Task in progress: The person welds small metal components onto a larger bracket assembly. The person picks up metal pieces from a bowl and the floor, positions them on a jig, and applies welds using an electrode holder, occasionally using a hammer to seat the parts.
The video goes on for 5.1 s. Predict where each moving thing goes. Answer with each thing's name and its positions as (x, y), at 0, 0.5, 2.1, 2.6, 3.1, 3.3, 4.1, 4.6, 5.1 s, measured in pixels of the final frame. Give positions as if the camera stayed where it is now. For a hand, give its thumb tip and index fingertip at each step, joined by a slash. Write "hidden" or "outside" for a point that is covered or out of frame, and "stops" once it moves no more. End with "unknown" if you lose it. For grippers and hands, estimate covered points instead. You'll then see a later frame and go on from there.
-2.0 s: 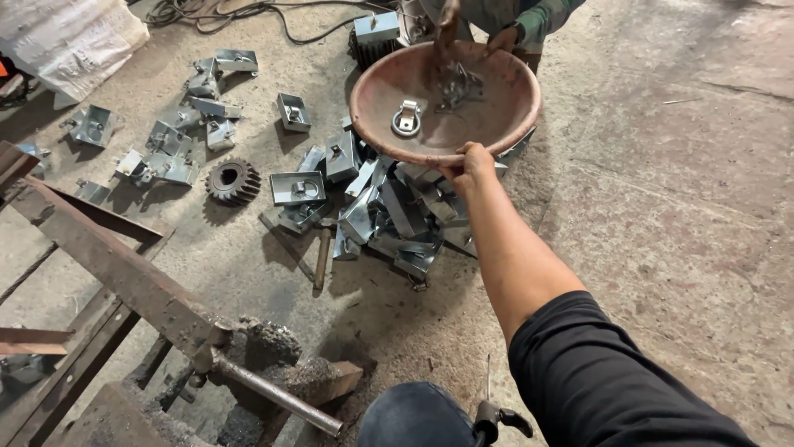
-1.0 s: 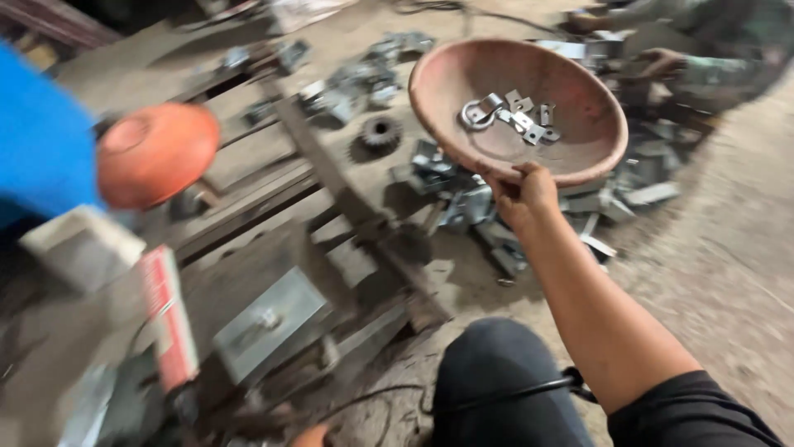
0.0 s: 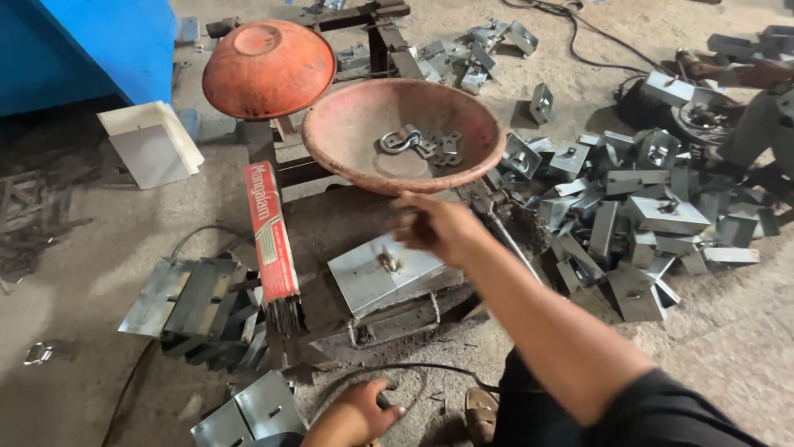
reddish shallow bowl with worn interior: (403, 134) (420, 132) (434, 122) stops
small metal tab with hole: hidden hidden hidden hidden hidden (442, 348) (429, 411) (379, 366) (339, 342)
black electrode holder: (672, 426) (672, 426) (672, 426) (672, 426) (672, 426) (672, 426) (672, 426) (703, 420) (713, 309)
steel ring with clasp: (399, 140) (399, 140) (435, 144) (455, 139) stops
right hand: (414, 188)/(402, 197) (423, 215)/(432, 194) (439, 158)/(438, 143) (425, 172)/(418, 171) (446, 189)/(453, 185) (455, 366)/(452, 352) (659, 395)/(668, 363) (702, 422)/outside (727, 298)/(707, 302)

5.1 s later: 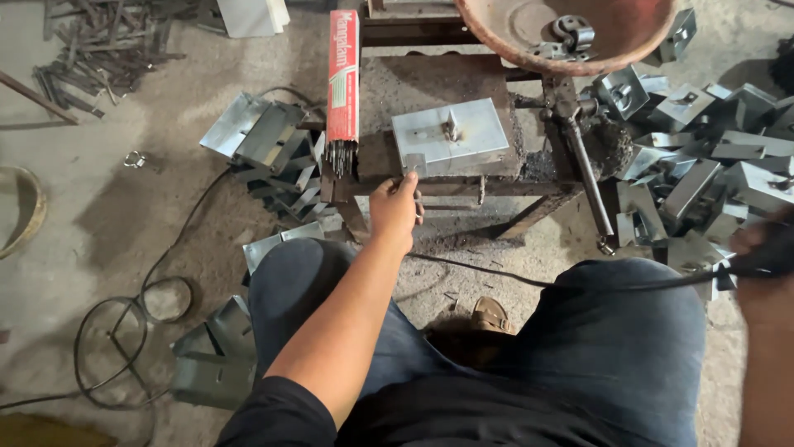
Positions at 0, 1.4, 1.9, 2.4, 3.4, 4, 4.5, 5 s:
small metal tab with hole: (414, 165) hidden hidden hidden hidden (614, 73) stops
black electrode holder: (772, 252) (470, 187) hidden hidden (487, 201) (453, 208) (457, 203) hidden
left hand: (413, 173)/(416, 184) (414, 166)/(417, 177) (417, 168)/(414, 170) (423, 162)/(421, 172) (419, 164)/(421, 173) (366, 140)/(366, 158) (319, 128)/(330, 141) (312, 127)/(330, 139)
right hand: (793, 245)/(768, 245) (448, 212)/(456, 197) (448, 215)/(457, 196) (448, 216)/(458, 205) (453, 206)/(462, 200) (459, 215)/(467, 184) (453, 207)/(455, 180) (456, 209)/(461, 186)

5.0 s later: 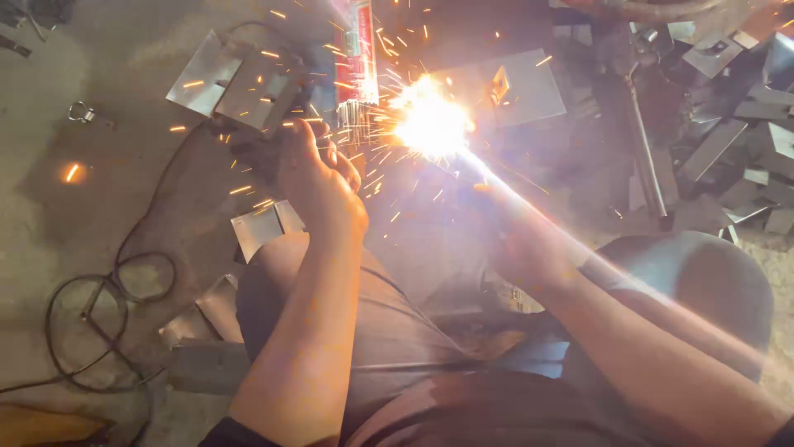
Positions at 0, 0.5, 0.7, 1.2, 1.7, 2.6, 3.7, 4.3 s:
galvanized metal box with center lug: (496, 93) (496, 93) (496, 93) (496, 93) (494, 117) (508, 131) (515, 132) (515, 132)
black electrode holder: hidden hidden hidden (666, 151) (707, 141) (704, 148) (636, 148) (616, 162)
left hand: (296, 122)/(319, 135) (294, 118)/(319, 128) (295, 118)/(315, 128) (343, 129)/(354, 139) (603, 109)/(596, 98) (520, 198)/(531, 184) (412, 155)/(379, 134) (443, 209)/(441, 212)
right hand: (475, 215)/(481, 186) (475, 215)/(478, 183) (476, 215)/(479, 183) (633, 157)/(663, 131) (711, 139)/(717, 126) (713, 142)/(716, 130) (595, 165)/(660, 123) (586, 187)/(633, 144)

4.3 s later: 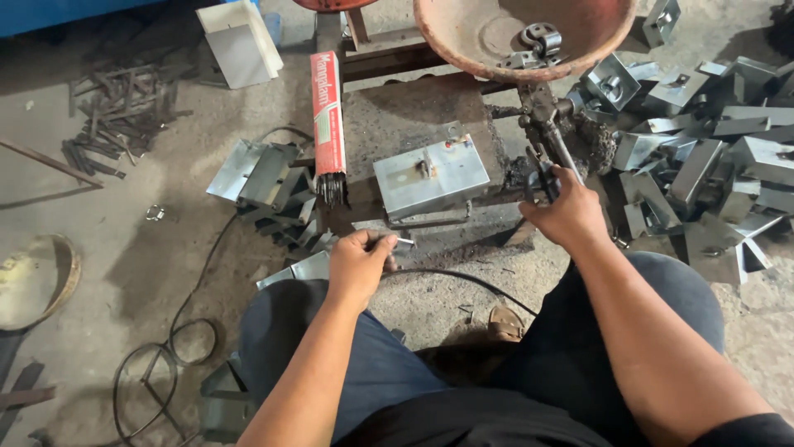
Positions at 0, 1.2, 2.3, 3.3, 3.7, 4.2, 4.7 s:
small metal tab with hole: (402, 241) (393, 208) hidden hidden hidden hidden (411, 204)
black electrode holder: (546, 184) (469, 236) hidden (487, 230) (490, 221) (494, 208) (393, 273)
left hand: (394, 239)/(394, 242) (392, 220)/(396, 233) (397, 213)/(401, 226) (396, 211)/(399, 224) (398, 212)/(400, 222) (395, 211)/(399, 219) (439, 241)/(438, 255)
right hand: (522, 208)/(560, 167) (451, 295)/(483, 227) (461, 287)/(476, 233) (484, 256)/(492, 217) (480, 256)/(487, 218) (507, 240)/(500, 191) (401, 313)/(391, 276)

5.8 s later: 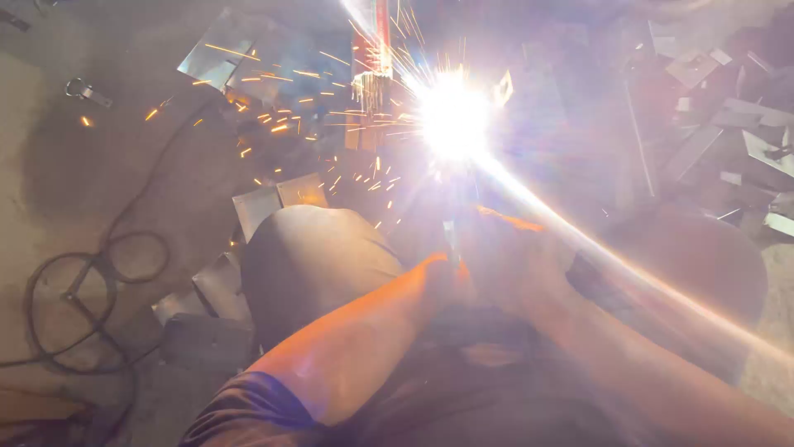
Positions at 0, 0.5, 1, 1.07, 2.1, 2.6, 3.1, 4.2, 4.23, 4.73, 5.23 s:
galvanized metal box with center lug: (505, 109) (505, 109) (505, 109) (505, 109) (501, 133) (669, 244) outside hidden hidden hidden hidden
black electrode holder: (464, 233) (466, 227) (467, 222) (466, 222) (672, 386) stops
galvanized slotted metal box: (258, 80) (258, 80) (258, 80) (258, 80) (258, 80) (258, 80) (258, 80) (258, 80) (258, 80) (248, 87) (401, 135)
left hand: (444, 284)/(438, 279) (448, 309)/(444, 298) (489, 283)/(486, 268) (489, 284)/(487, 270) (458, 139)/(459, 158) (631, 216)/(613, 220) outside (270, 270)/(261, 261) (266, 260)/(256, 249) (248, 125)/(241, 126) (329, 135)/(336, 136)
right hand: (469, 241)/(469, 234) (478, 231)/(478, 213) (474, 229)/(479, 202) (475, 229)/(479, 202) (694, 379)/(669, 400) (667, 405)/(655, 412) (642, 423)/(647, 431) unknown

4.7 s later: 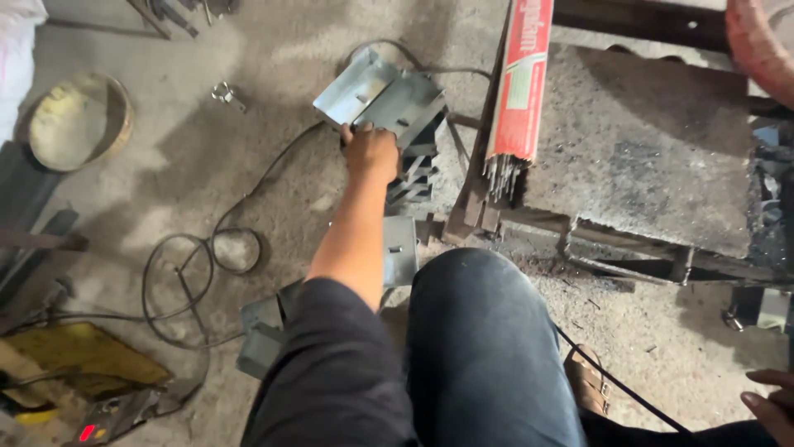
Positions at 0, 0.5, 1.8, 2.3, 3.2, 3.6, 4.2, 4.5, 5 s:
galvanized slotted metal box: (402, 112) (558, 219) hidden (690, 271) (714, 218) stops
steel ring with clasp: outside outside outside outside (737, 211) (758, 165) (759, 168) (755, 177) (718, 181)
left hand: (394, 147)/(387, 146) (496, 212)/(500, 211) outside outside (744, 168)/(739, 172) (791, 135)/(759, 133) (783, 141)/(774, 132) (780, 151)/(754, 142) (747, 151)/(723, 147)
right hand: (744, 394)/(756, 383) (777, 319)/(793, 320) (732, 297)/(717, 296) (722, 290)/(708, 288) outside outside outside outside outside

